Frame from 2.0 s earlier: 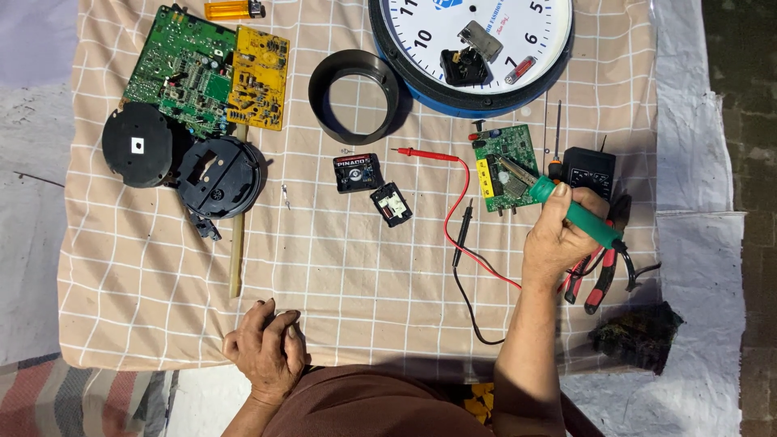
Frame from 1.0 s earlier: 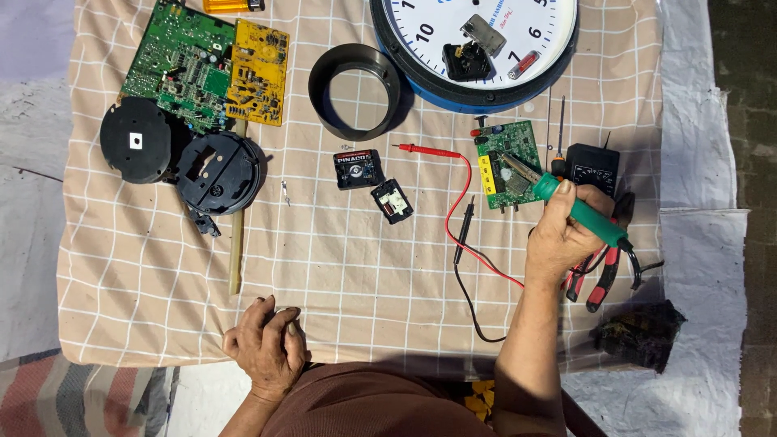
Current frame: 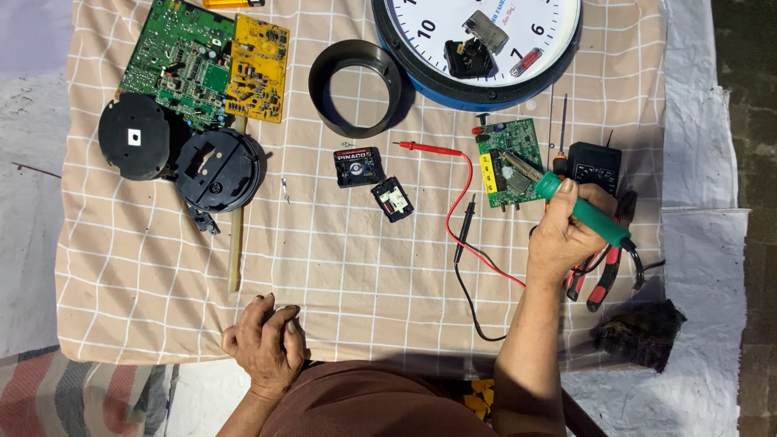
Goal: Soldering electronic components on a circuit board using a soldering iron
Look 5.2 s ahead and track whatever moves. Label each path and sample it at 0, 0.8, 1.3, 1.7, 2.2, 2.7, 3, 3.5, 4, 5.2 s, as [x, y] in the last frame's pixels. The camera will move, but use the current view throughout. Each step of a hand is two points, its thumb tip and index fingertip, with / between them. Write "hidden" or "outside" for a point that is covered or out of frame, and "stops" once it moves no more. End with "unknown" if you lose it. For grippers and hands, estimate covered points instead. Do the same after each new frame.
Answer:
green-handled soldering iron: [565, 197] [509, 225] [478, 229] [477, 228] [478, 226] [505, 223] [588, 205] [571, 199] [569, 200] [560, 206]
right hand: [572, 184]/[562, 203] [526, 221]/[522, 219] [488, 222]/[489, 222] [489, 220]/[489, 220] [490, 218]/[491, 216] [521, 220]/[518, 217] [610, 199]/[596, 215] [581, 188]/[572, 197] [581, 188]/[574, 198] [578, 203]/[564, 219]

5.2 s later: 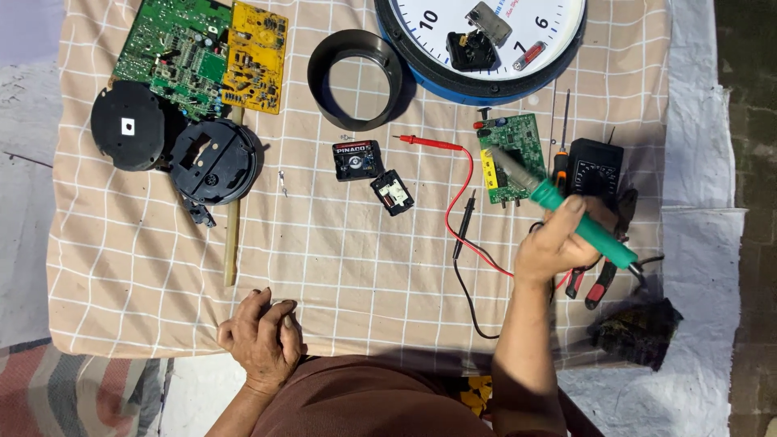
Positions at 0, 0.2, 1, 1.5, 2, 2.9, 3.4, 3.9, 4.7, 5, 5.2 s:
green-handled soldering iron: [562, 205] [524, 221] [495, 218] [567, 205] [578, 200] [573, 199] [518, 217] [496, 218] [499, 216] [501, 214] [524, 210]
right hand: [581, 202]/[566, 218] [544, 218]/[533, 216] [511, 210]/[508, 209] [589, 201]/[571, 212] [589, 190]/[586, 200] [584, 187]/[581, 195] [539, 214]/[527, 214] [516, 211]/[507, 210] [516, 210]/[510, 209] [521, 208]/[505, 211] [556, 201]/[530, 209]

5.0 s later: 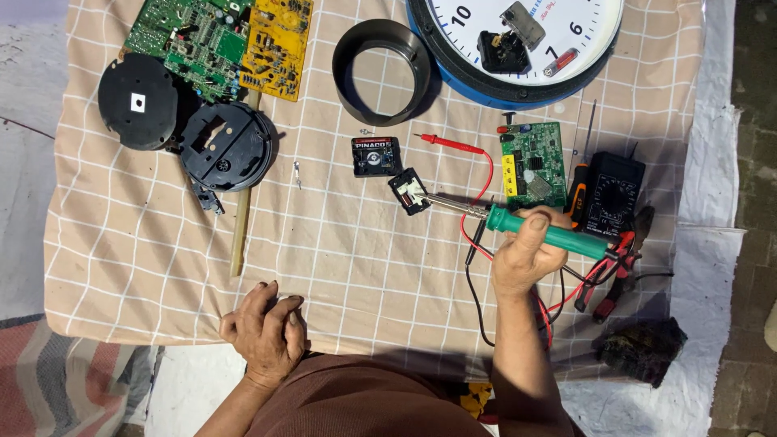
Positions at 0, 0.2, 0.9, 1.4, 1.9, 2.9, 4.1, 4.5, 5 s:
green-handled soldering iron: [517, 223] [541, 221] [590, 181] [614, 158] [660, 144] [619, 176] [597, 174] stops
small black clock movement with white insert and copper coil: [409, 192] [409, 192] [409, 192] [409, 192] [413, 193] [429, 193] [402, 201] stops
left hand: [288, 311]/[296, 298] [289, 311]/[296, 299] [293, 316]/[297, 304] [387, 240]/[379, 218] [414, 223]/[401, 182] [423, 227]/[414, 171] [401, 231]/[409, 177] [395, 227]/[411, 170] [408, 232]/[406, 170]
right hand: [540, 219]/[520, 219] [576, 215]/[547, 220] [623, 193]/[605, 180] [653, 152]/[614, 176] [706, 142]/[665, 144] [644, 158]/[617, 172] [580, 152]/[596, 159] [590, 150]/[590, 160] [586, 147]/[584, 156]

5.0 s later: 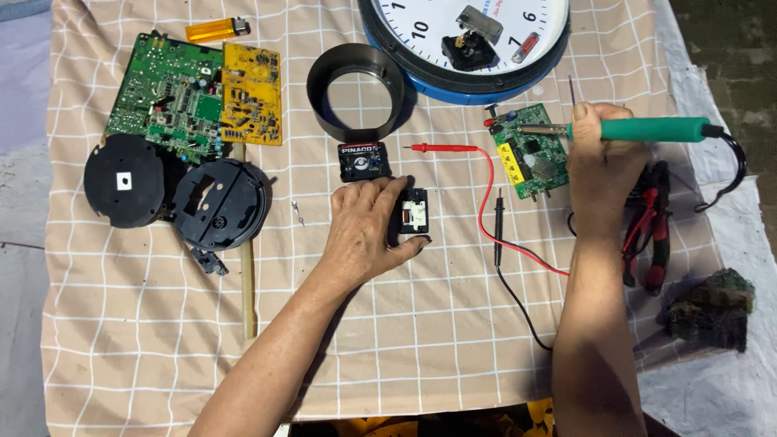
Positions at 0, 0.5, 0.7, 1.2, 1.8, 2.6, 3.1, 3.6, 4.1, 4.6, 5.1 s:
green-handled soldering iron: [611, 129] [611, 132] [625, 138] [549, 152] [533, 154] [530, 154] [529, 154] [645, 138] [622, 135] [607, 137] [595, 150]
right hand: [584, 107]/[583, 118] [571, 110]/[581, 125] [597, 112]/[595, 140] [514, 136]/[511, 159] [495, 145]/[493, 162] [493, 145]/[492, 161] [491, 144]/[490, 161] [632, 111]/[619, 133] [590, 110]/[588, 129] [575, 112]/[577, 128] [561, 131]/[579, 144]

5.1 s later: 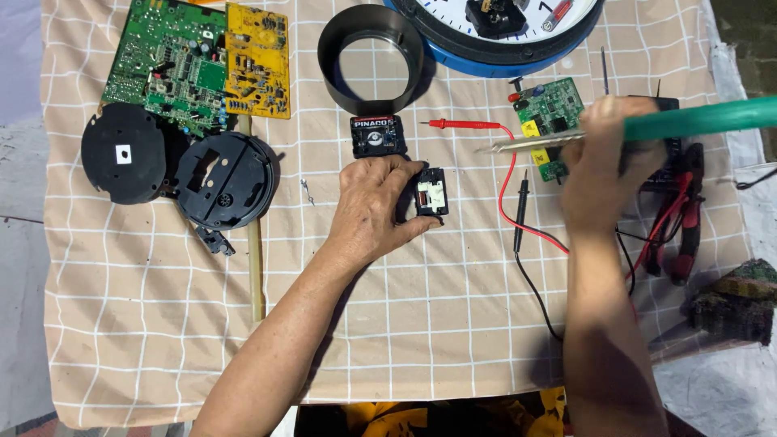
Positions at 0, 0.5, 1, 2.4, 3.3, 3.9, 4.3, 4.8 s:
green-handled soldering iron: [634, 129] [571, 131] [560, 131] [650, 114] [605, 141] [543, 171] [536, 172] [535, 174]
right hand: [596, 107]/[616, 122] [528, 118]/[523, 134] [516, 120]/[510, 138] [618, 85]/[613, 103] [563, 123]/[560, 144] [483, 158]/[491, 170] [477, 158]/[485, 167] [474, 159]/[486, 171]

